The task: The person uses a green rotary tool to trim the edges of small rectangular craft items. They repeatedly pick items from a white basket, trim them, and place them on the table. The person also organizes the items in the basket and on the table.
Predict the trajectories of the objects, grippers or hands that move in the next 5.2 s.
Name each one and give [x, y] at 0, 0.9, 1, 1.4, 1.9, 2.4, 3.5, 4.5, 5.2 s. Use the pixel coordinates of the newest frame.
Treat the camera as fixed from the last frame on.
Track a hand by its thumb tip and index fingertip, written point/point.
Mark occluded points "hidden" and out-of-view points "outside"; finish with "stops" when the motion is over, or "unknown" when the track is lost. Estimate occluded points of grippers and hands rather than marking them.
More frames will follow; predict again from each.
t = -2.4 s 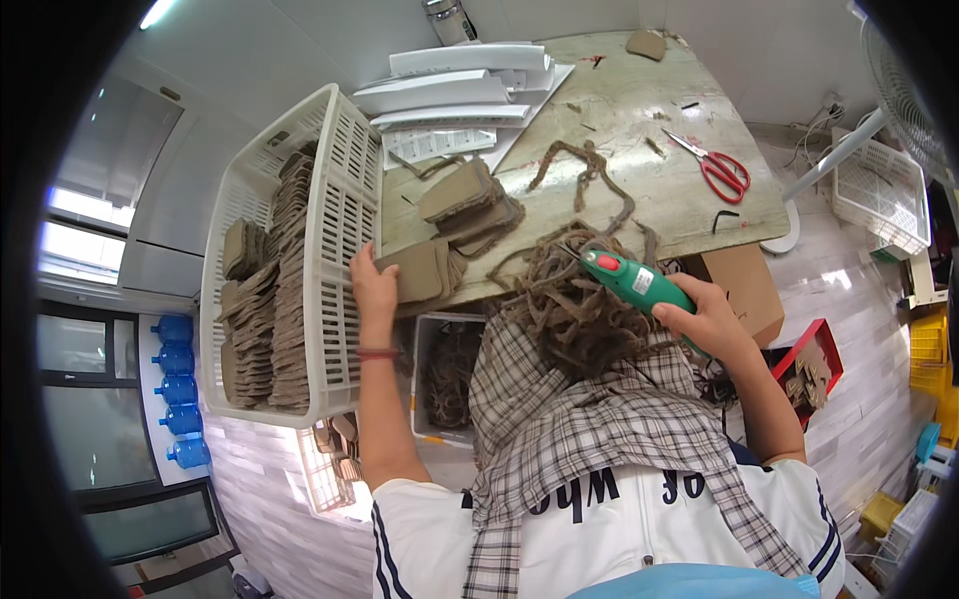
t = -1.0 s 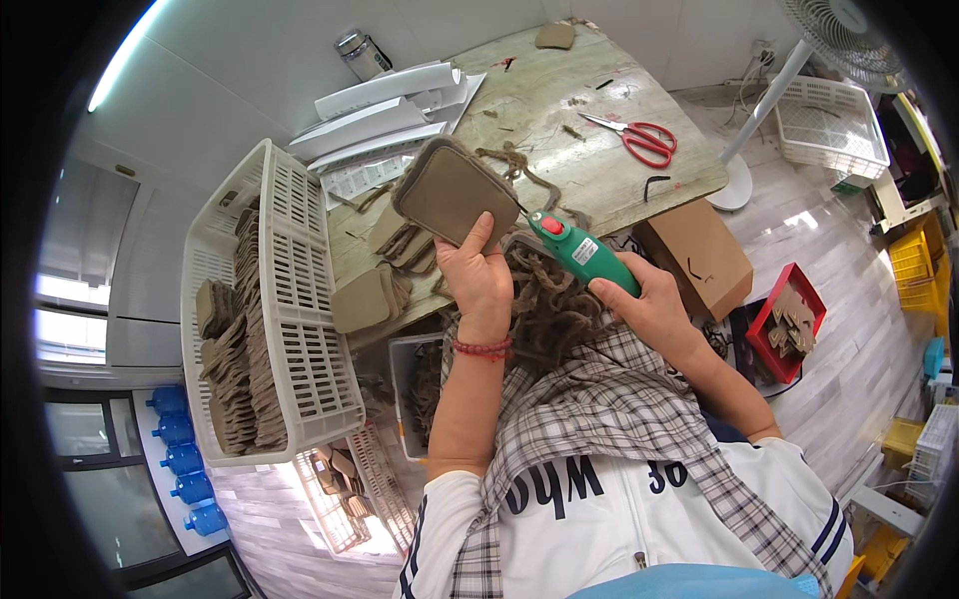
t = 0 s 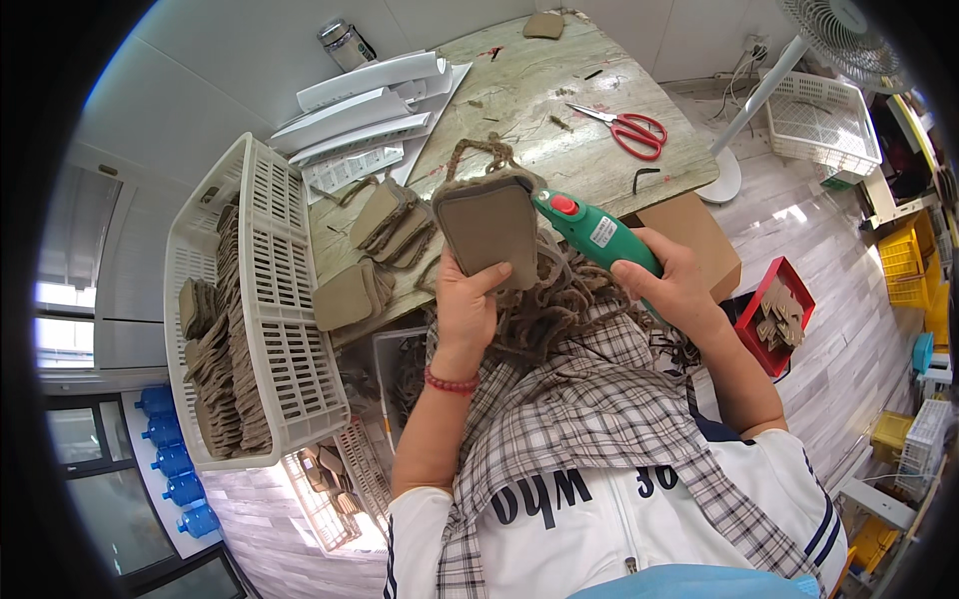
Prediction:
green electric trimmer: [598, 234] [576, 265] [579, 267] [578, 274] [570, 284] [532, 289] [578, 256] [574, 241] [599, 236]
brown rectangular fabric pad: [490, 229] [508, 289] [501, 295] [454, 288] [471, 299] [482, 331] hidden [337, 291] [337, 291]
brown rectangular fabric pad: [378, 213] [378, 213] [378, 213] [378, 213] [378, 213] [378, 213] [373, 198] [464, 197] [485, 239]
left hand: [509, 264]/[487, 225] [496, 321]/[502, 260] [485, 322]/[494, 268] [436, 272]/[432, 261] [462, 282]/[461, 270] [478, 314]/[479, 299] [367, 215]/[356, 201] [491, 220]/[465, 194] [491, 271]/[478, 221]
right hand: [613, 270]/[615, 248] [598, 295]/[601, 273] [602, 294]/[603, 274] [603, 297]/[600, 284] [595, 308]/[594, 284] [560, 311]/[560, 287] [595, 284]/[595, 272] [585, 274]/[592, 256] [617, 274]/[619, 248]

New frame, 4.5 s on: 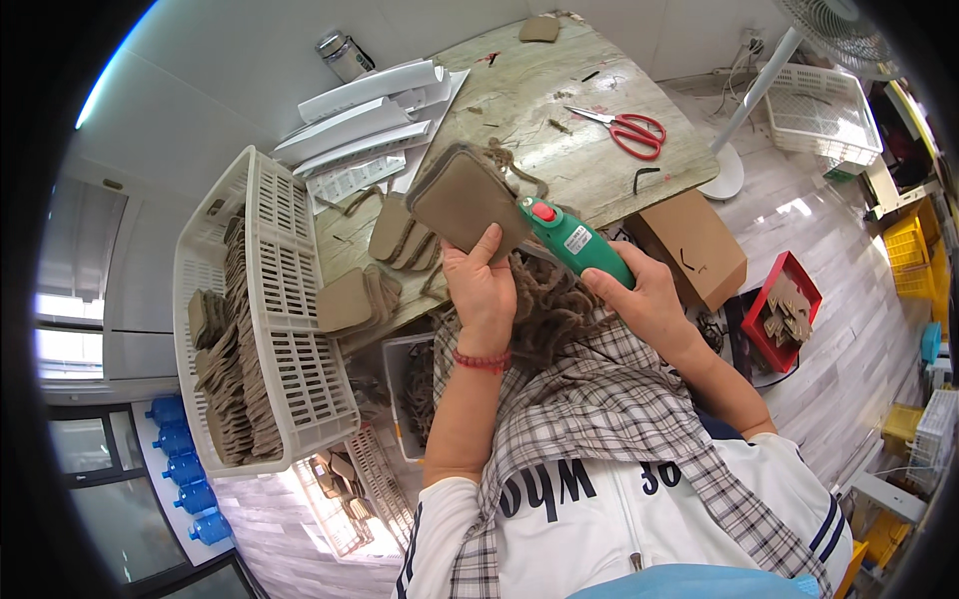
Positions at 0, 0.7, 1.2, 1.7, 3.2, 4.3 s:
green electric trimmer: [575, 244] [600, 238] [602, 268] [584, 267] [571, 286] [516, 263]
brown rectangular fabric pad: [466, 204] [488, 244] [496, 268] [504, 289] [484, 303] [478, 307]
left hand: [493, 226]/[467, 201] [495, 275]/[480, 227] [484, 294]/[484, 247] [485, 315]/[498, 267] [481, 294]/[480, 274] [458, 286]/[460, 271]
right hand: [586, 276]/[594, 258] [619, 275]/[620, 249] [622, 301]/[624, 266] [606, 295]/[607, 278] [597, 310]/[595, 281] [543, 285]/[542, 259]

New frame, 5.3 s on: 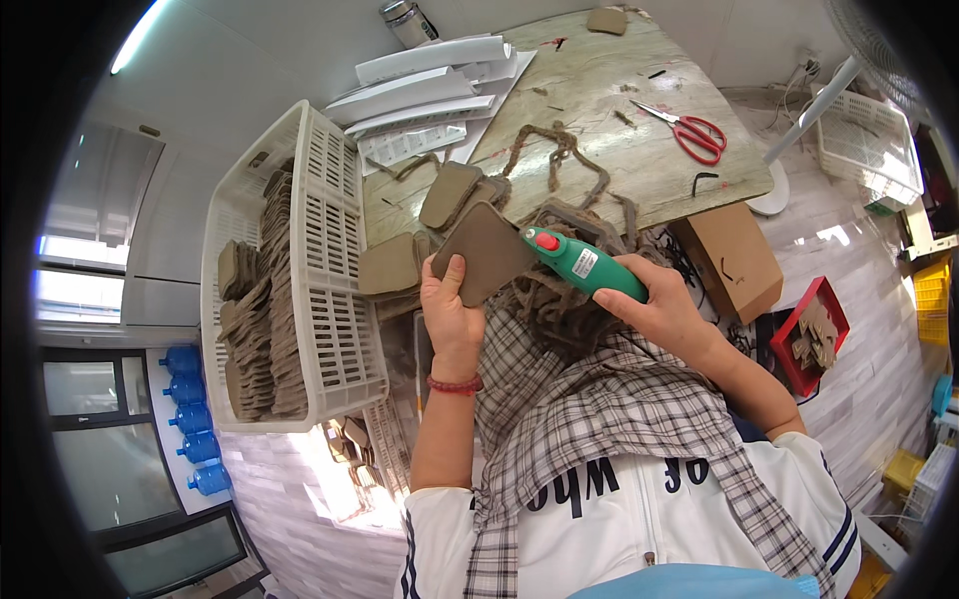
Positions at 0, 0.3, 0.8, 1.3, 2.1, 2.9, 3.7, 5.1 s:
green electric trimmer: [583, 265] [622, 235] [644, 239] [636, 235] [632, 232] [657, 218] [643, 247] [622, 269]
brown rectangular fabric pad: [482, 253] [376, 261] [386, 258] stops
brown rectangular fabric pad: [450, 195] [450, 195] [452, 193] [430, 157] [520, 158] [558, 200] [560, 243] [539, 280]
left hand: [454, 260]/[452, 245] [359, 255]/[349, 245] [444, 212]/[422, 191] [426, 171]/[413, 161] [527, 176]/[516, 161] [564, 219]/[547, 195] [553, 259]/[545, 222] [531, 267]/[535, 248]
right hand: [600, 298]/[606, 273] [636, 269]/[640, 250] [656, 272]/[658, 255] [646, 269]/[650, 249] [638, 269]/[648, 248] [666, 252]/[668, 237] [655, 280]/[663, 253] [646, 297]/[644, 271]

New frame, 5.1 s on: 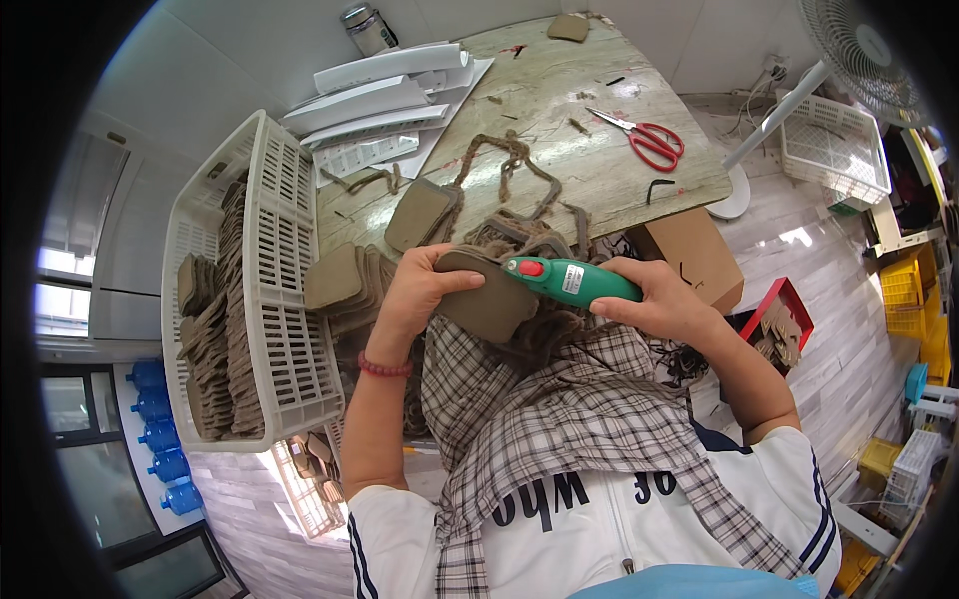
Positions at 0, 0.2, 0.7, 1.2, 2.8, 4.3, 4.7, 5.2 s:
green electric trimmer: [571, 282] [561, 278] [572, 256] [603, 261] [601, 251] [569, 290] [557, 297] [520, 287]
brown rectangular fabric pad: [485, 295] [488, 310] [314, 282] [325, 280] stops
brown rectangular fabric pad: [418, 214] [418, 214] [418, 214] [424, 214] [482, 248] [447, 299] [469, 313] [451, 326]
left hand: [478, 281]/[483, 262] [484, 289]/[490, 271] [309, 271]/[301, 260] [424, 229]/[394, 207] [487, 269]/[470, 222] [442, 286]/[436, 269] [468, 303]/[466, 285] [439, 314]/[440, 291]
right hand: [596, 309]/[594, 282] [585, 305]/[586, 282] [590, 279]/[592, 271] [618, 291]/[619, 276] [619, 289]/[619, 259] [594, 313]/[593, 300] [583, 323]/[580, 294] [544, 312]/[548, 290]

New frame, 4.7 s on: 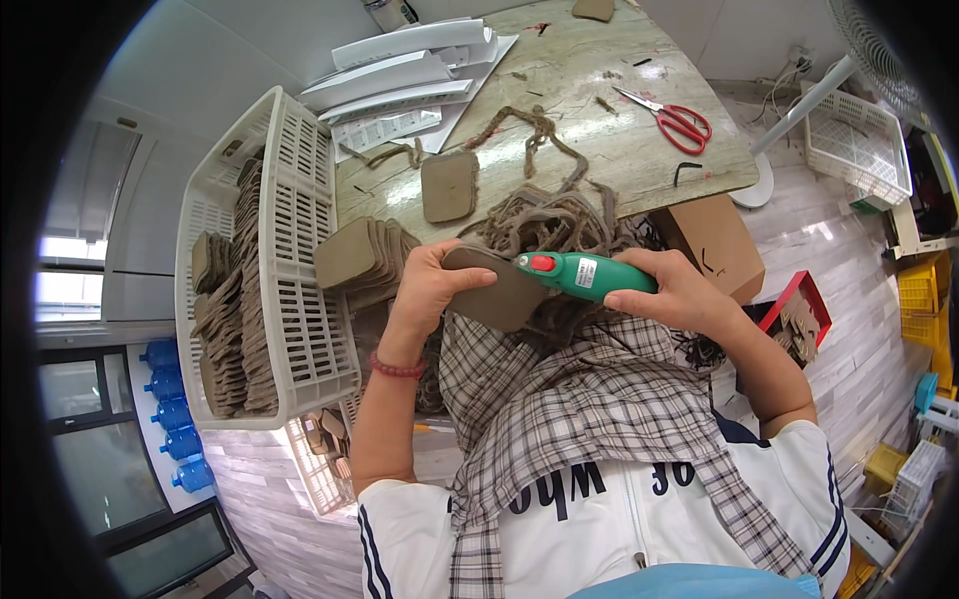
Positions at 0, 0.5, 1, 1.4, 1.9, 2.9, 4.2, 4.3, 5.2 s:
green electric trimmer: [584, 276] [537, 269] [606, 254] [620, 244] [601, 241] [635, 220] [614, 267] [610, 268] [564, 249]
brown rectangular fabric pad: [493, 289] [475, 302] [342, 251] stops
brown rectangular fabric pad: [448, 186] [448, 186] [448, 186] [444, 182] [451, 164] [514, 203] [473, 264] [473, 266] [520, 294]
left hand: [492, 279]/[491, 260] [461, 289]/[463, 266] [411, 194]/[394, 175] [452, 185]/[429, 185] [457, 174]/[439, 164] [524, 221]/[504, 195] [459, 250]/[451, 236] [461, 254]/[455, 238] [505, 272]/[506, 251]
right hand: [610, 304]/[608, 274] [571, 291]/[575, 269] [621, 279]/[621, 270] [621, 273]/[623, 262] [600, 271]/[609, 254] [635, 254]/[638, 233] [631, 291]/[628, 275] [628, 293]/[625, 277] [588, 273]/[591, 248]

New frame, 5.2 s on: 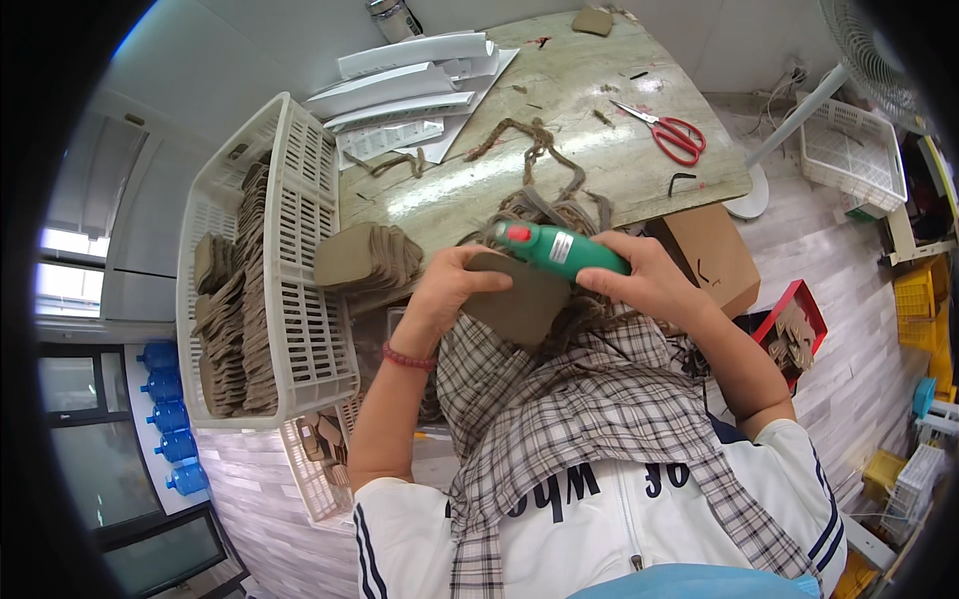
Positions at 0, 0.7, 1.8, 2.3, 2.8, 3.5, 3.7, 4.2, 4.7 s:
green electric trimmer: [559, 250] [542, 274] [576, 163] [490, 162] [490, 162] [490, 162] [490, 162] [490, 162] hidden
brown rectangular fabric pad: [517, 299] [437, 248] [357, 252] [357, 252] hidden hidden hidden hidden hidden
stack of brown fabric pads: [367, 261] [367, 261] [367, 261] [367, 261] [354, 259] [361, 237] [289, 158] [192, 163] [197, 242]
left hand: [503, 278]/[504, 258] [405, 253]/[403, 240] [340, 247]/[332, 232] [362, 258]/[347, 249] [373, 256]/[347, 250] [375, 336]/[342, 303] [155, 374]/[162, 355] [210, 281]/[212, 292] [230, 286]/[233, 286]
right hand: [583, 278]/[586, 255] [572, 298]/[579, 276] [586, 186]/[597, 151] [445, 186]/[462, 156] [378, 233]/[404, 206] [398, 213]/[404, 208] [334, 124]/[353, 110] [209, 146]/[223, 117] [220, 237]/[209, 207]

